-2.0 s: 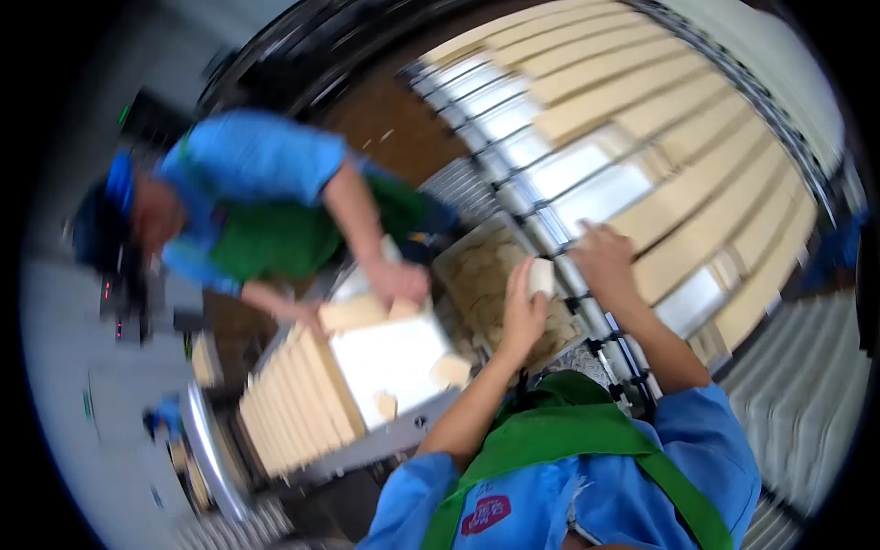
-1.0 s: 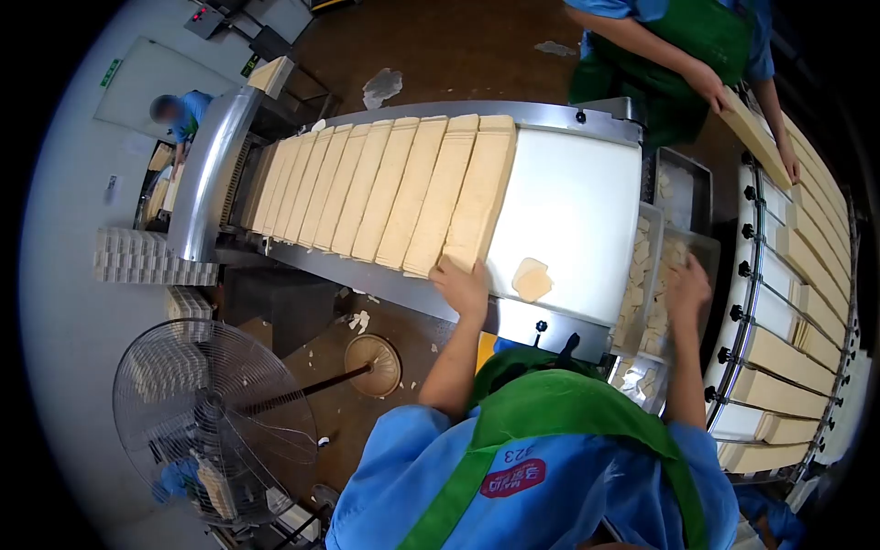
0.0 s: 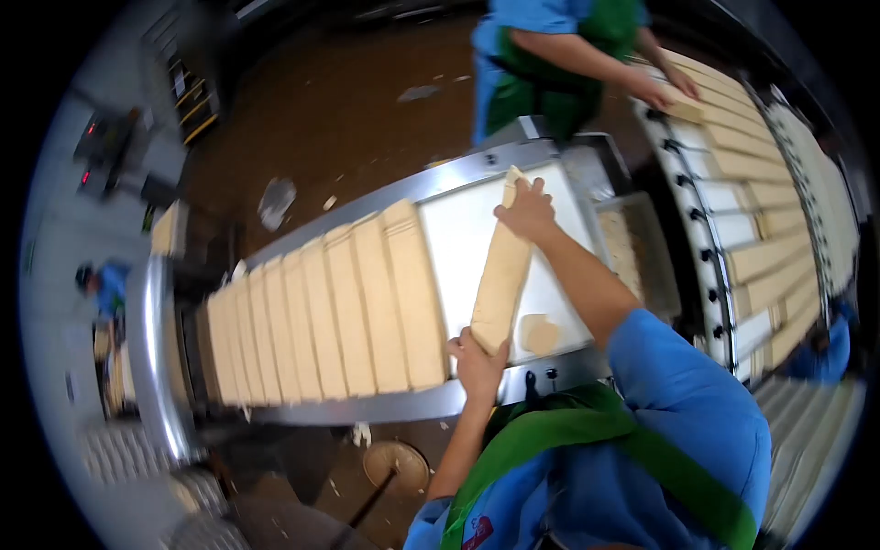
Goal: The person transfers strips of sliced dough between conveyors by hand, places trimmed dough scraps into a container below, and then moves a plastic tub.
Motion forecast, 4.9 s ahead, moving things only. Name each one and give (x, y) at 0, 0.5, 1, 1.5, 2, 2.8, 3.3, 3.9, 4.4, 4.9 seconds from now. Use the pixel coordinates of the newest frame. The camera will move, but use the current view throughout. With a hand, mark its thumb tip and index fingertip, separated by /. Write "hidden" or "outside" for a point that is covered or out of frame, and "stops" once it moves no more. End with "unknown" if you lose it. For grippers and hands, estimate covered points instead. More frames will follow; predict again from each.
stacked dough strip: (502, 271) (638, 248) (727, 231) (742, 229) (752, 232) stops
stacked dough strip: (380, 305) (380, 305) (380, 305) (380, 305) (380, 305) (380, 305) (422, 296) (429, 290) (505, 274) (698, 290)
left hand: (506, 345)/(465, 329) (588, 304)/(564, 268) (716, 251)/(720, 213) (725, 249)/(726, 216) (726, 240)/(729, 219) (631, 321)/(624, 315) (448, 374)/(412, 380) (468, 360)/(418, 355) (507, 353)/(468, 323) (652, 327)/(658, 284)
right hand: (494, 211)/(519, 185) (669, 219)/(690, 221) (751, 218)/(749, 224) (760, 220)/(761, 224) (754, 215)/(763, 219) (688, 287)/(690, 285) (546, 354)/(544, 347) (394, 237)/(398, 206) (496, 212)/(529, 183) (739, 275)/(752, 285)

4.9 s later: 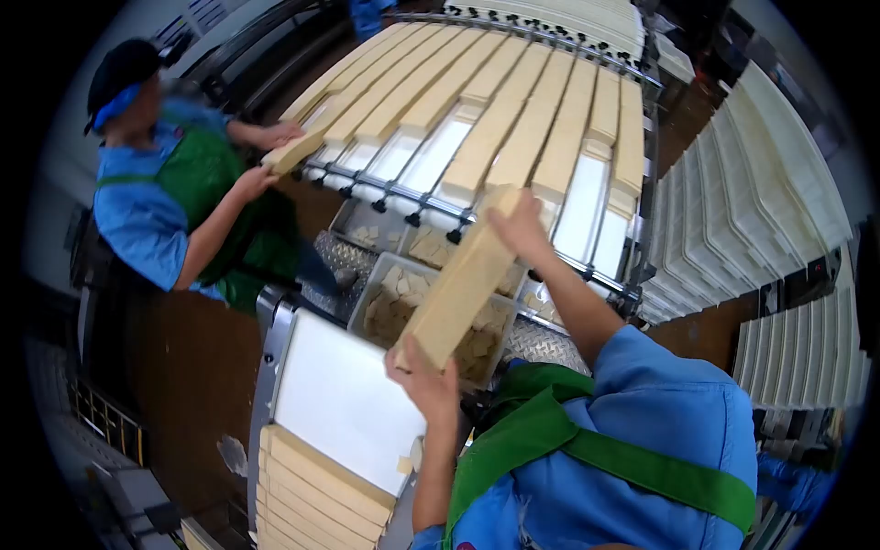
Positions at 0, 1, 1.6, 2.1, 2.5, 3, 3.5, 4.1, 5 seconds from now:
stacked dough strip: (458, 282) (592, 191) (594, 169) stops
stacked dough strip: (327, 470) (327, 470) (327, 470) (327, 466) (327, 481) (357, 376) (393, 186) (425, 154) (448, 132)
left hand: (446, 358)/(406, 336) (583, 251)/(581, 220) (414, 404)/(386, 406) (398, 487)/(375, 508) (394, 486)/(368, 503) (396, 427)/(360, 439) (382, 246)/(334, 233) (406, 207)/(369, 191) (395, 271)/(373, 249)
right hand: (489, 212)/(520, 191) (594, 143)/(599, 134) (409, 322)/(393, 307) (293, 439)/(276, 416) (242, 453)/(247, 468) (325, 337)/(337, 297) (417, 126)/(439, 124) (451, 104)/(464, 104) (511, 110)/(528, 103)

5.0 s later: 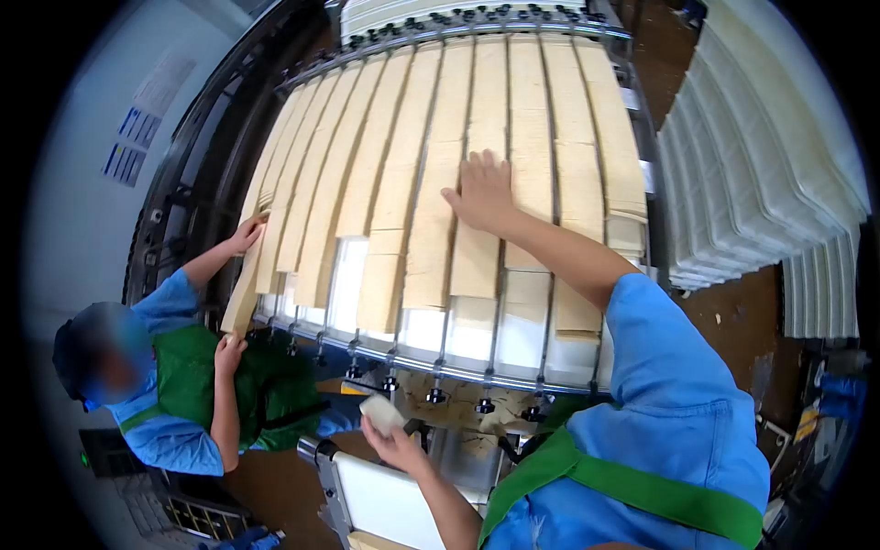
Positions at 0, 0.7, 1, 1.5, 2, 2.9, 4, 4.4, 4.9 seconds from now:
stacked dough strip: outside outside outside outside outside outside outside outside (590, 485)
left hand: (393, 428)/(366, 416) (441, 487)/(424, 483) (470, 490)/(442, 497) (460, 518)/(452, 532) (458, 517)/(438, 515) outside outside outside (557, 521)/(574, 525)
right hand: (447, 190)/(468, 159) (527, 168)/(553, 134) (526, 163)/(547, 132) (459, 397)/(431, 367) (455, 375)/(429, 354) outside (358, 533)/(339, 509) (364, 511)/(361, 477) (613, 331)/(631, 294)

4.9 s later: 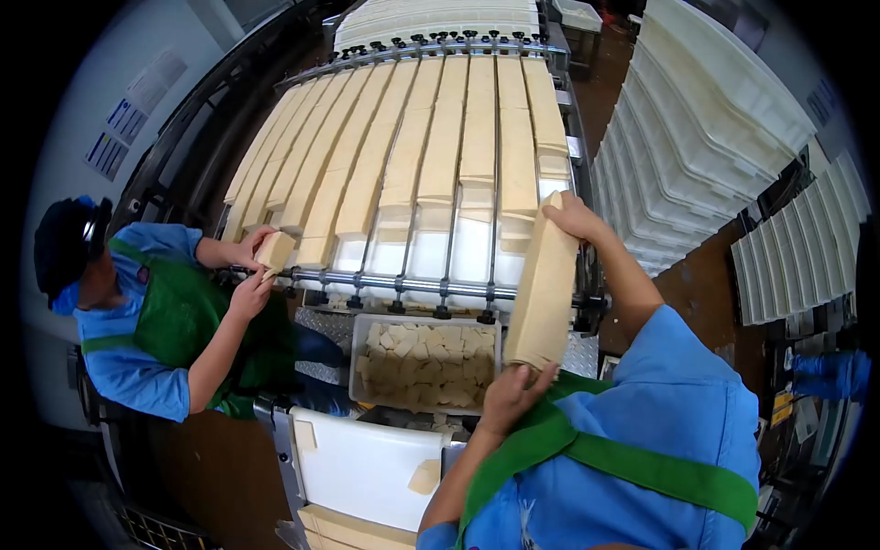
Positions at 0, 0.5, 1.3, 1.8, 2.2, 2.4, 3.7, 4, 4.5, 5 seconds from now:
stacked dough strip: (545, 286) (564, 244) (562, 221) (555, 233) (561, 200) stops
stacked dough strip: outside outside outside outside outside outside (362, 489) (373, 430) (464, 312) (469, 279)
pale dough offcut: hidden hidden hidden (525, 307) (406, 438) (425, 426) hidden hidden hidden hidden
pale dough offcut: hidden hidden hidden hidden hidden hidden hidden hidden (454, 401) (460, 351)
left hand: (528, 376)/(545, 360) (567, 347)/(582, 329) (564, 313)/(577, 294) (518, 322)/(512, 310) (426, 434)/(404, 432) (406, 508)/(389, 519) (414, 520)/(392, 533) (406, 489)/(374, 500) (479, 400)/(429, 378) (481, 347)/(440, 327)
right hand: (543, 207)/(557, 195) (541, 180)/(551, 182) (542, 170)/(547, 156) (531, 175)/(534, 158) (411, 310)/(400, 297) (395, 401)/(381, 394) (315, 489)/(296, 452) (340, 405)/(346, 360) (452, 221)/(469, 213) (461, 193)/(473, 183)

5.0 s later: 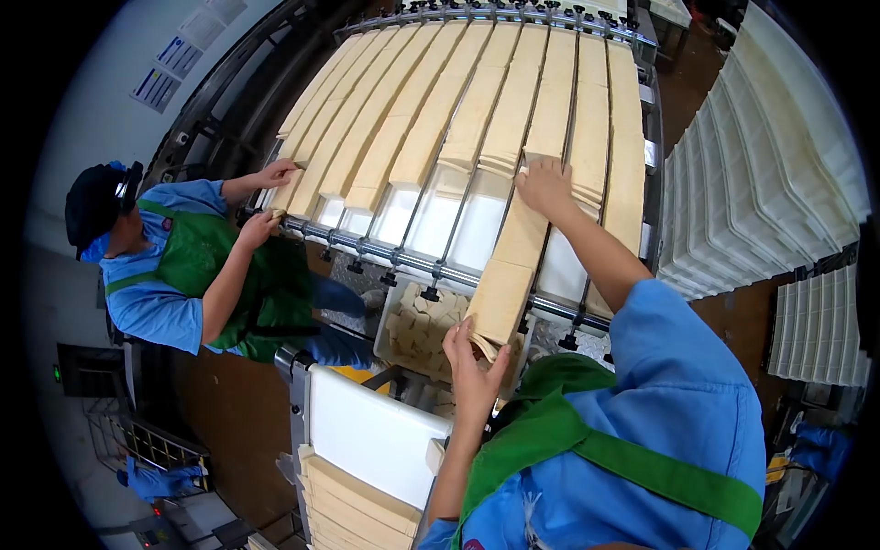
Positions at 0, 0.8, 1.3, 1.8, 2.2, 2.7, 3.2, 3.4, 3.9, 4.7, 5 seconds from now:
stacked dough strip: (512, 268) (531, 225) (526, 242) (519, 249) (518, 254) (519, 257) (524, 251) (526, 244) (530, 234) (529, 238) (520, 243)
pale dough offcut: (484, 346) (437, 367) hidden hidden hidden hidden hidden hidden hidden hidden hidden
left hand: (506, 347)/(470, 318) (453, 375)/(415, 356) (467, 417)/(465, 409) (465, 414)/(463, 407) (465, 412)/(462, 409) (464, 415)/(463, 411) (480, 337)/(469, 315) (505, 317)/(486, 301) (517, 301)/(488, 296) (516, 300)/(488, 287) (515, 290)/(490, 287)
right hand: (521, 175)/(536, 166) (501, 313)/(497, 303) (501, 311)/(497, 308) (501, 312)/(497, 309) (501, 310)/(496, 306) (500, 311)/(495, 307) (500, 311)/(493, 304) (555, 299)/(564, 258) (606, 308)/(604, 248) (601, 260)/(612, 211) (599, 261)/(611, 212)

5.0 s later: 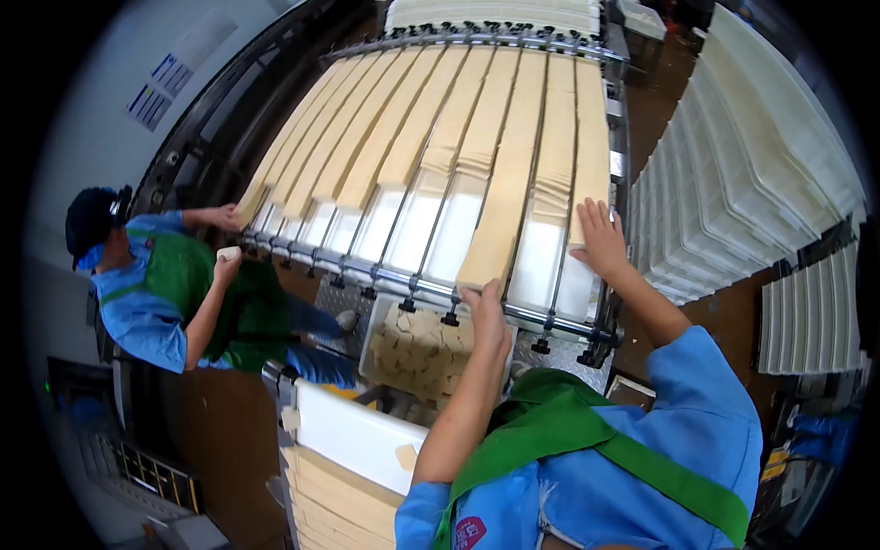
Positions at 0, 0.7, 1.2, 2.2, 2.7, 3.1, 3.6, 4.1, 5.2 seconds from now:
stacked dough strip: (495, 231) (491, 233) (466, 259) (466, 259) (466, 259) (466, 259) (466, 259) (466, 259) hidden
stacked dough strip: (334, 522) (334, 522) (334, 522) (324, 532) (336, 512) (334, 499) (349, 422) (422, 289) (427, 235)
flat square dough scrap: (407, 456) (407, 456) (417, 430) hidden hidden hidden hidden hidden hidden
thin dough offcut: hidden hidden hidden hidden hidden hidden hidden (393, 363) (387, 426)
left hand: (493, 280)/(469, 282) (460, 313)/(458, 304) (406, 467)/(404, 456) (401, 524)/(387, 525) (397, 521)/(386, 525) (392, 513)/(375, 520) (385, 470)/(347, 469) (421, 367)/(372, 339) (400, 429)/(372, 422)
right hand: (575, 254)/(582, 207) (480, 265)/(493, 226) (436, 358)/(417, 338) (356, 545)/(347, 545) (304, 490)/(286, 473) (301, 468)/(291, 443) (346, 366)/(362, 323) (439, 199)/(458, 192) (421, 301)/(413, 297)

